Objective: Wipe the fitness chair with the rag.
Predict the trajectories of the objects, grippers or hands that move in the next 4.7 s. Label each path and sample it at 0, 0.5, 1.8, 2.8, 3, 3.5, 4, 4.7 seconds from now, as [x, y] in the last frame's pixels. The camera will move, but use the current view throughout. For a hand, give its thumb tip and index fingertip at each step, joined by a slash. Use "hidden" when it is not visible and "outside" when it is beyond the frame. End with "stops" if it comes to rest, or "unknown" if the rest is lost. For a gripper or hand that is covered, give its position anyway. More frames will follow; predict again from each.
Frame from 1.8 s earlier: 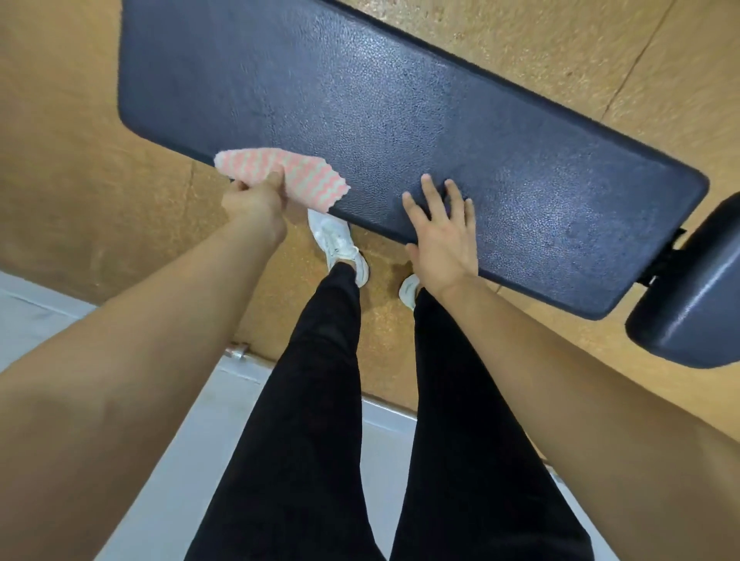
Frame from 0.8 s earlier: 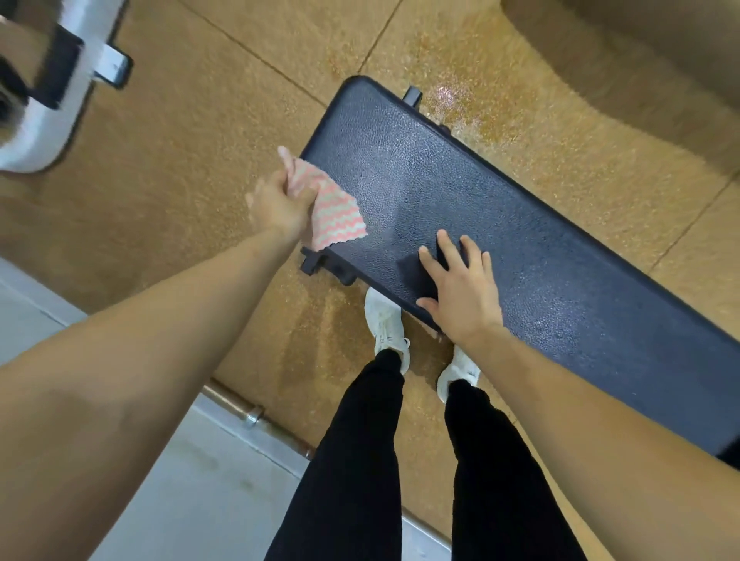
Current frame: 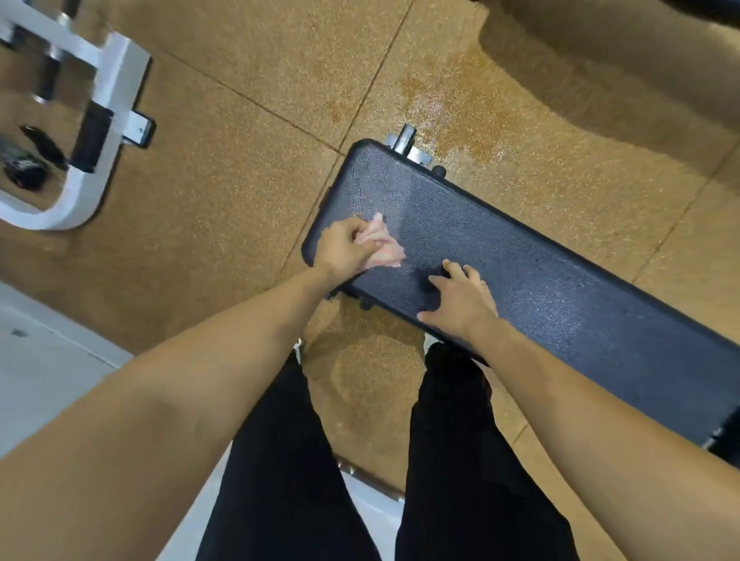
pink and white striped rag: [380, 244] [193, 221] hidden outside outside outside outside outside
left hand: [382, 246]/[370, 245] [185, 240]/[200, 207] outside outside outside outside outside outside
right hand: [418, 315]/[432, 277] [187, 194]/[193, 193] outside outside outside outside outside outside

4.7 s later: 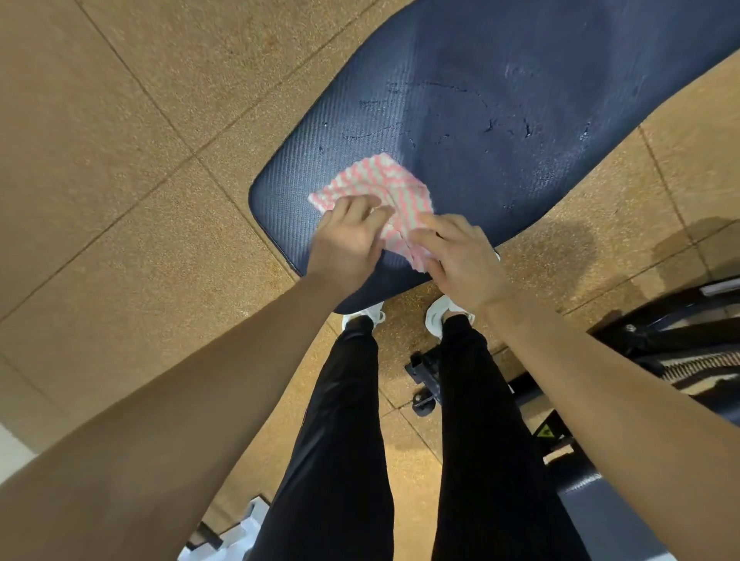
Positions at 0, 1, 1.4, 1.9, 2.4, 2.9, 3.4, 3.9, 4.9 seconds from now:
pink and white striped rag: [382, 201] [361, 203] [371, 107] [430, 223] [404, 76] [458, 169] [314, 214] [369, 133] [511, 78]
left hand: [372, 242]/[379, 214] [398, 252]/[403, 198] [409, 134]/[383, 74] [462, 272]/[471, 224] [436, 95]/[427, 38] [490, 218]/[500, 167] [345, 237]/[325, 191] [417, 146]/[392, 95] [550, 121]/[553, 52]
right hand: [435, 260]/[416, 241] [467, 236]/[498, 191] [488, 221]/[529, 187] [519, 217]/[530, 192] [541, 176]/[588, 131] [540, 178]/[584, 134] [517, 190]/[557, 154] [518, 188]/[554, 153] [647, 108]/[685, 56]

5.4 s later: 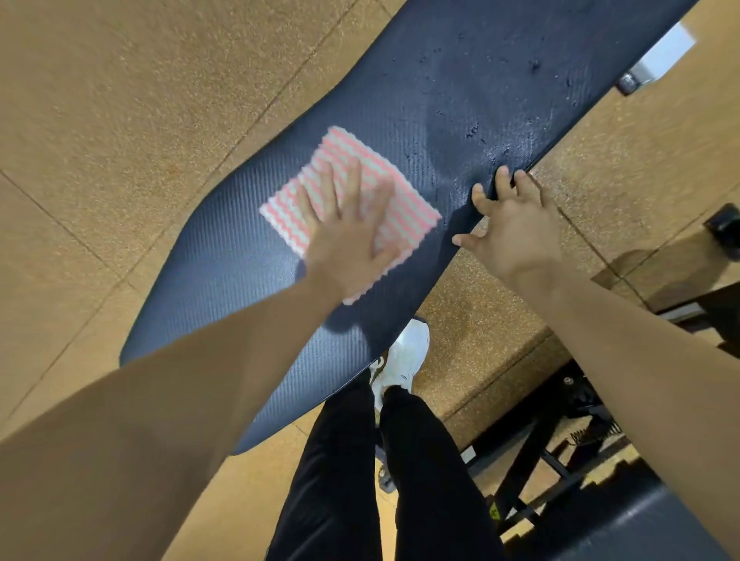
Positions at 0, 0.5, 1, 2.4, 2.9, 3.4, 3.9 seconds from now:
pink and white striped rag: [350, 212] [365, 187] [414, 155] [473, 142] outside [541, 29] outside
left hand: [400, 238]/[382, 177] [418, 219]/[407, 159] [472, 174]/[444, 115] [519, 174]/[518, 125] [556, 9]/outside [593, 58]/outside outside
right hand: [456, 231]/[479, 182] [458, 232]/[480, 184] [522, 178]/[542, 144] [585, 115]/[593, 71] [643, 24]/outside outside outside

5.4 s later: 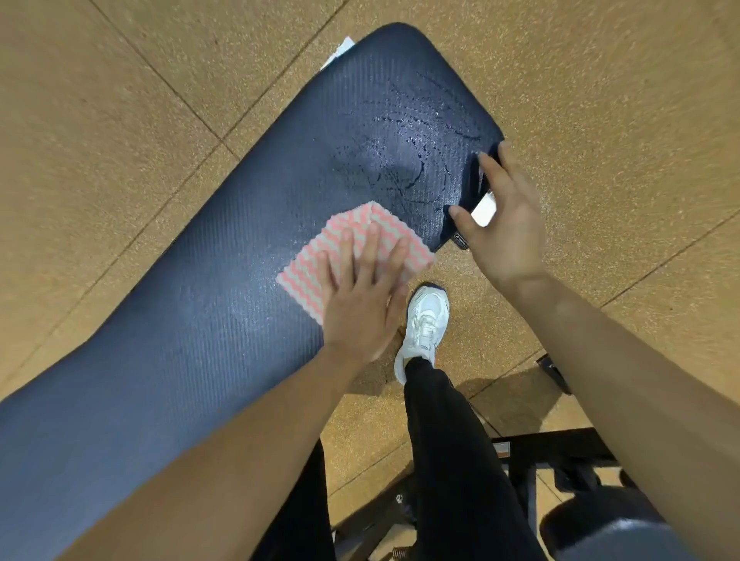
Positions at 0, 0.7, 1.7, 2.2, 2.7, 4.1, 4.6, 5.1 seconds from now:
pink and white striped rag: [356, 260] [370, 123] [441, 150] [437, 113] [385, 90] [194, 261] [129, 344] [69, 387]
left hand: [405, 286]/[398, 242] [421, 127]/[410, 75] [459, 162]/[480, 118] [467, 63]/[428, 62] [378, 59]/[372, 38] [155, 263]/[154, 256] [89, 368]/[75, 350] [65, 434]/[33, 443]
right hand: [456, 207]/[483, 158] [462, 205]/[479, 151] [458, 198]/[496, 156] [450, 108]/[455, 106] [394, 83]/[395, 24] [190, 246]/[174, 234] [130, 339]/[81, 333] [51, 390]/[38, 374]

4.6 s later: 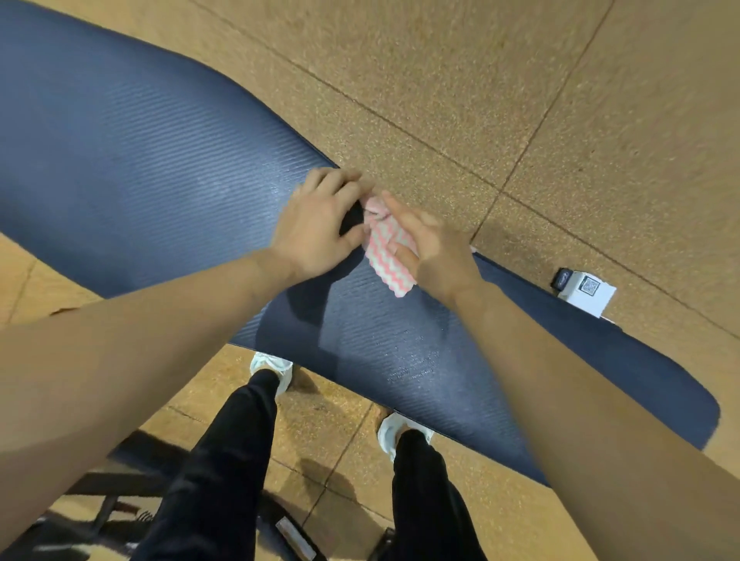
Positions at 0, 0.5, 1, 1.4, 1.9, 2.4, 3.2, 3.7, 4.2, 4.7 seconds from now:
pink and white striped rag: [388, 245] [296, 171] [243, 121] [184, 90] [71, 52] outside outside outside [72, 264] [79, 266]
left hand: [367, 225]/[364, 188] [244, 188]/[208, 142] [221, 188]/[202, 131] [99, 152]/[70, 115] [23, 155]/outside outside outside outside [77, 270]/[76, 270] [60, 261]/[52, 265]
right hand: [394, 244]/[388, 193] [293, 158]/[296, 128] [235, 108]/[236, 104] [172, 77]/[170, 74] [54, 43]/[50, 11] outside [28, 187]/[16, 154] [73, 216]/[49, 181] [77, 318]/[90, 315] [77, 278]/[89, 282]

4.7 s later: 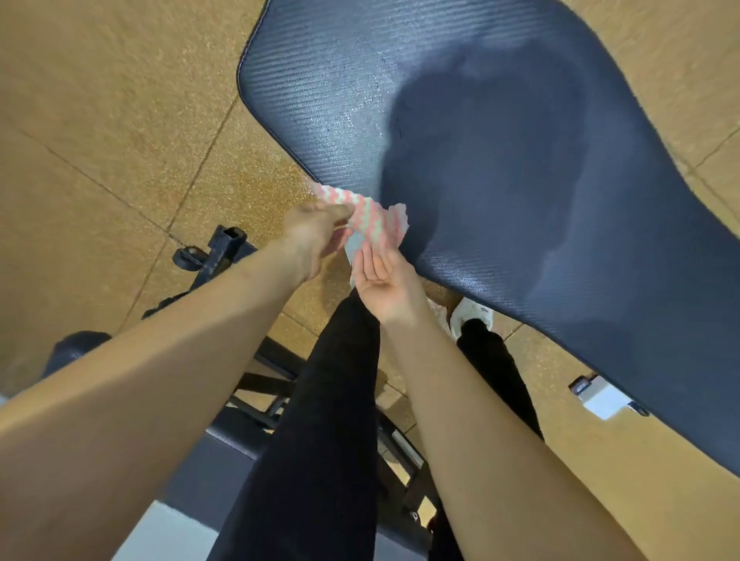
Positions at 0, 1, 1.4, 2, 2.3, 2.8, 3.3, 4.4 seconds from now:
pink and white striped rag: [369, 216] [483, 290] [554, 325] [663, 406] [667, 416] [707, 447] outside outside
left hand: [354, 209]/[341, 210] [464, 296]/[466, 301] [523, 320]/[552, 287] [561, 351]/[560, 297] [611, 388]/[630, 333] [680, 449]/[713, 404] [717, 451]/[696, 408] [722, 456]/outside
right hand: [377, 230]/[367, 231] [496, 315]/[488, 303] [569, 328]/[555, 323] [716, 419]/[666, 384] [686, 417]/[668, 412] [720, 454]/[703, 445] outside outside

